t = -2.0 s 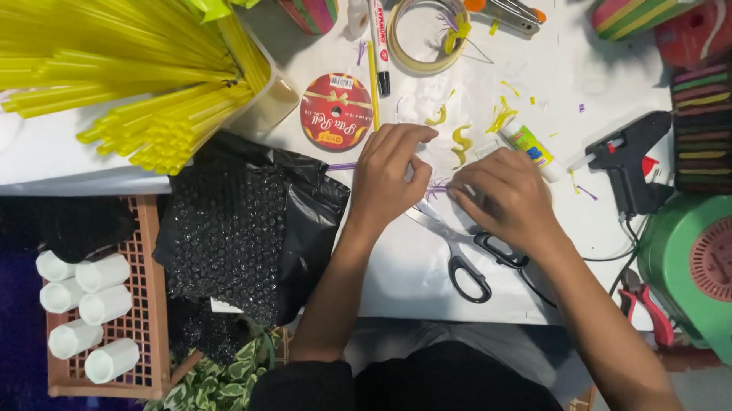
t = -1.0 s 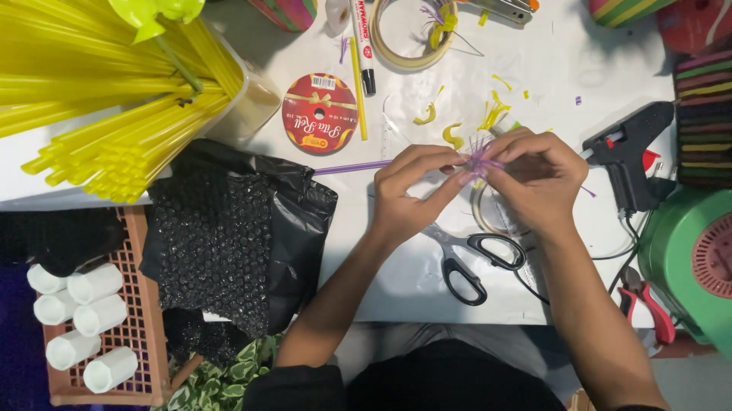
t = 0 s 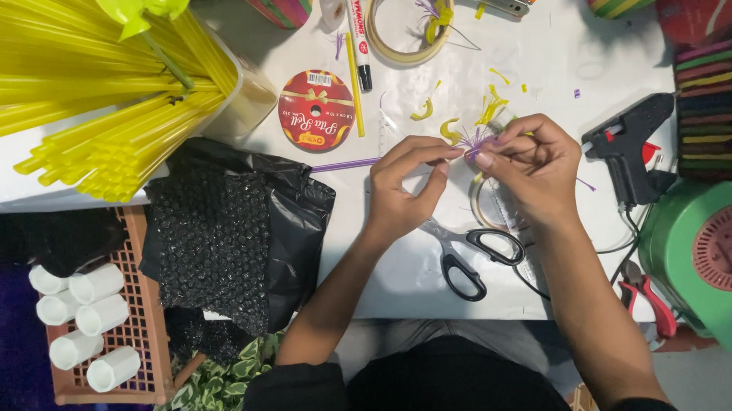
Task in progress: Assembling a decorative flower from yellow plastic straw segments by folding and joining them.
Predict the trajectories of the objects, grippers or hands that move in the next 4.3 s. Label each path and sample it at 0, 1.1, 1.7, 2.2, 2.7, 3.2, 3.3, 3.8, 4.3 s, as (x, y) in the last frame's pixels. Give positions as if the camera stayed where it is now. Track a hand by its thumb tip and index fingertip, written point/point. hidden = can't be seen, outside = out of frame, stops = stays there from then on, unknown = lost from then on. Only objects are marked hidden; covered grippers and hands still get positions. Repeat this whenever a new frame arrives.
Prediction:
purple fringed straw tuft: (476, 146) (389, 118) (403, 124) (422, 138) (422, 129) (422, 129) (422, 129) (422, 129) hidden
yellow double-lobed straw petal piece: (451, 134) (451, 134) (451, 134) (451, 134) (457, 156) (464, 161) (460, 165) (433, 162) (448, 115)
yellow curled straw petal piece: hidden hidden hidden (482, 137) (490, 140) (491, 141) (494, 152) (500, 161) (498, 112)
left hand: (445, 161)/(459, 153) (388, 131)/(385, 124) (400, 130)/(395, 132) (421, 145)/(414, 144) (450, 156)/(460, 140) (456, 165)/(467, 151) (453, 164)/(463, 150) (435, 163)/(427, 143) (453, 131)/(454, 100)
right hand: (480, 155)/(503, 138) (469, 172)/(485, 142) (474, 143)/(466, 124) (485, 142)/(477, 136) (491, 140)/(488, 126) (484, 140)/(484, 130) (481, 156)/(485, 145) (480, 161)/(477, 156) (488, 119)/(497, 113)

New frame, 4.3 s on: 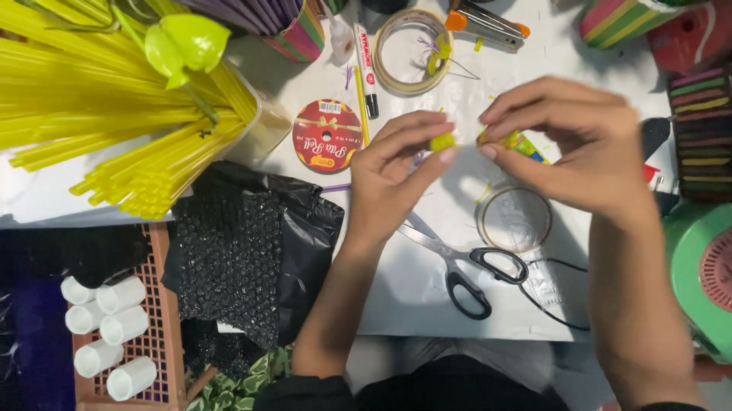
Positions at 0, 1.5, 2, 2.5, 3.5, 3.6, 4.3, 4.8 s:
yellow double-lobed straw petal piece: (441, 142) (525, 144) (523, 141) (514, 135) (506, 131) stops
yellow curled straw petal piece: (489, 138) (597, 125) (602, 122) (588, 130) (535, 149) (544, 150) (538, 150) (538, 133)
left hand: (450, 155)/(450, 127) (520, 157)/(513, 126) (517, 159)/(514, 128) (509, 145)/(510, 123) (507, 128)/(504, 107) (505, 128)/(502, 107) (506, 126)/(503, 106) (499, 128)/(466, 106)
right hand: (481, 144)/(489, 139) (556, 148)/(599, 137) (565, 143)/(590, 131) (562, 148)/(602, 134) (528, 155)/(553, 148) (542, 165)/(563, 150) (545, 156)/(571, 158) (535, 144)/(535, 141)

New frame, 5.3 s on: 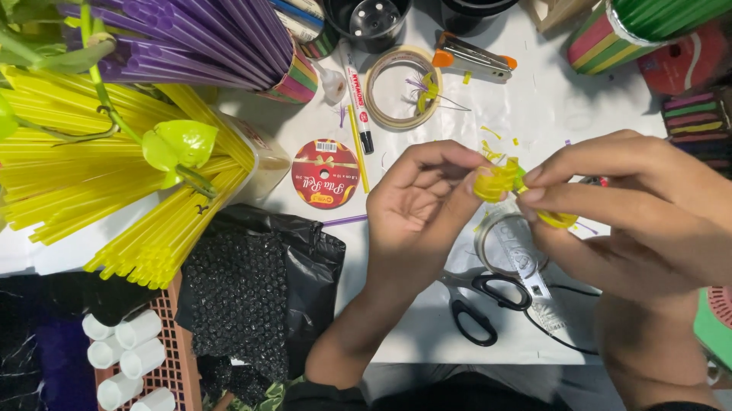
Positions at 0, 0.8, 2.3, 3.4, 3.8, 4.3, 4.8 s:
yellow double-lobed straw petal piece: (495, 182) (507, 176) (442, 207) stops
yellow curled straw petal piece: (551, 213) (523, 195) (533, 193) (527, 197) (528, 198) (500, 194) (515, 193)
left hand: (483, 181)/(473, 160) (491, 184)/(498, 165) (449, 219)/(464, 220) (501, 209)/(499, 200) (501, 200)/(453, 227) (480, 192)/(414, 202) (480, 191)/(421, 211)
right hand: (529, 217)/(532, 195) (545, 199)/(545, 192) (513, 203)/(526, 178) (518, 214)/(523, 188) (510, 220)/(530, 181) (483, 227)/(547, 165) (506, 196)/(545, 180)

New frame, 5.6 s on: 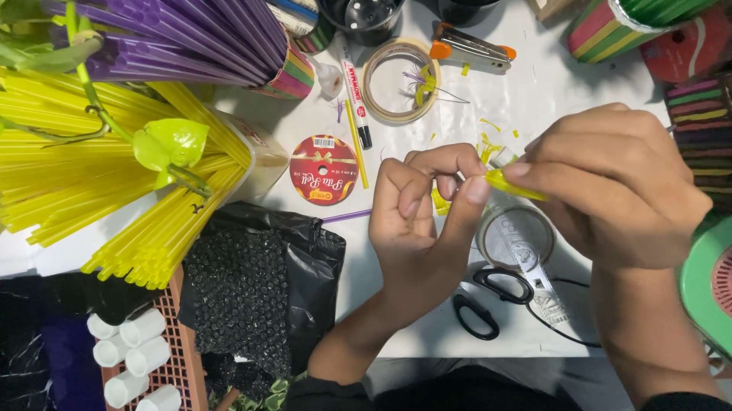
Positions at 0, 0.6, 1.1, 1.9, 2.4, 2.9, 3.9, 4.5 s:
yellow curled straw petal piece: (514, 185) (515, 184) (513, 190) (515, 169) (501, 175) (497, 168) (598, 91) (541, 122)
left hand: (476, 184)/(418, 210) (477, 189)/(415, 210) (477, 192)/(417, 214) (475, 192)/(419, 214) (468, 184)/(420, 219) (458, 181)/(399, 219) (423, 214)/(435, 198) (425, 215)/(440, 206)
right hand: (531, 179)/(513, 163) (525, 179)/(520, 168) (509, 185)/(512, 166) (539, 191)/(540, 129) (516, 200)/(515, 161) (487, 187)/(491, 168) (576, 104)/(571, 99) (527, 132)/(534, 131)

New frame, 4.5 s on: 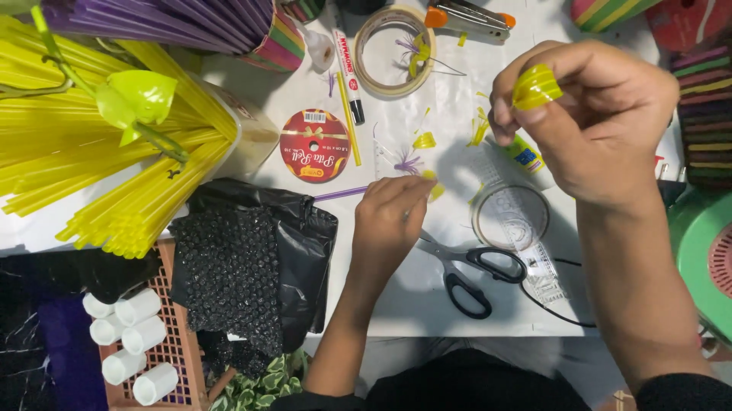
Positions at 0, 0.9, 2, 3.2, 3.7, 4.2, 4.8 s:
yellow double-lobed straw petal piece: (432, 185) (407, 181) (406, 171) (392, 184) stops
yellow curled straw petal piece: (535, 88) (504, 169) (488, 197) (506, 195) (497, 196) (487, 194) (492, 191)
left hand: (418, 194)/(434, 184) (450, 194)/(430, 198) (454, 192)/(458, 181) (451, 207)/(459, 201) (460, 210)/(461, 190) (455, 207)/(455, 192) (463, 207)/(462, 193)
right hand: (520, 98)/(528, 98) (488, 170)/(485, 142) (491, 168)/(477, 161) (487, 202)/(486, 162) (470, 191)/(474, 166) (474, 199)/(468, 162) (475, 194)/(487, 164)

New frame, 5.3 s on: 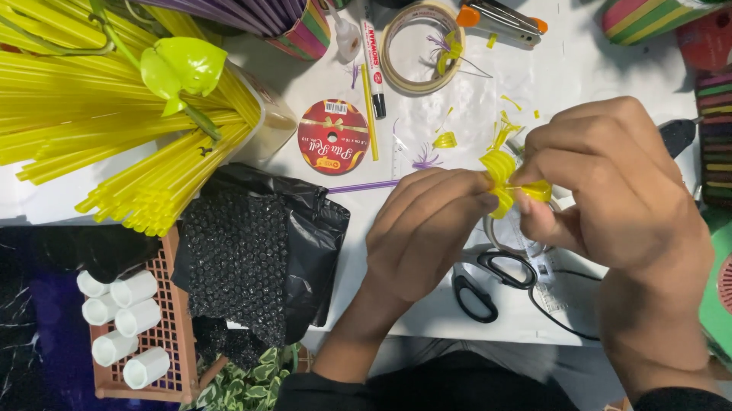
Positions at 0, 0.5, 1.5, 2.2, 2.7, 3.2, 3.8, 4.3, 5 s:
yellow double-lobed straw petal piece: (500, 183) (500, 190) (496, 196) (493, 190) (504, 207) (513, 207) (514, 230) (507, 225) (500, 220)
yellow curled straw petal piece: (534, 191) (535, 205) hidden hidden hidden hidden hidden hidden hidden
left hand: (477, 209)/(490, 199) (475, 218)/(477, 204) (480, 212)/(476, 200) (474, 232)/(483, 209) (480, 225)/(474, 214) (493, 224)/(471, 220) (495, 225)/(466, 201) (493, 226)/(465, 208) (493, 220)/(457, 218)
right hand: (522, 204)/(530, 165) (532, 208)/(520, 192) (539, 206)/(519, 192) (542, 194)/(518, 185) (552, 205)/(525, 203) (542, 198)/(530, 219) (543, 226)/(548, 242) (555, 244)/(527, 231) (564, 231)/(521, 214)

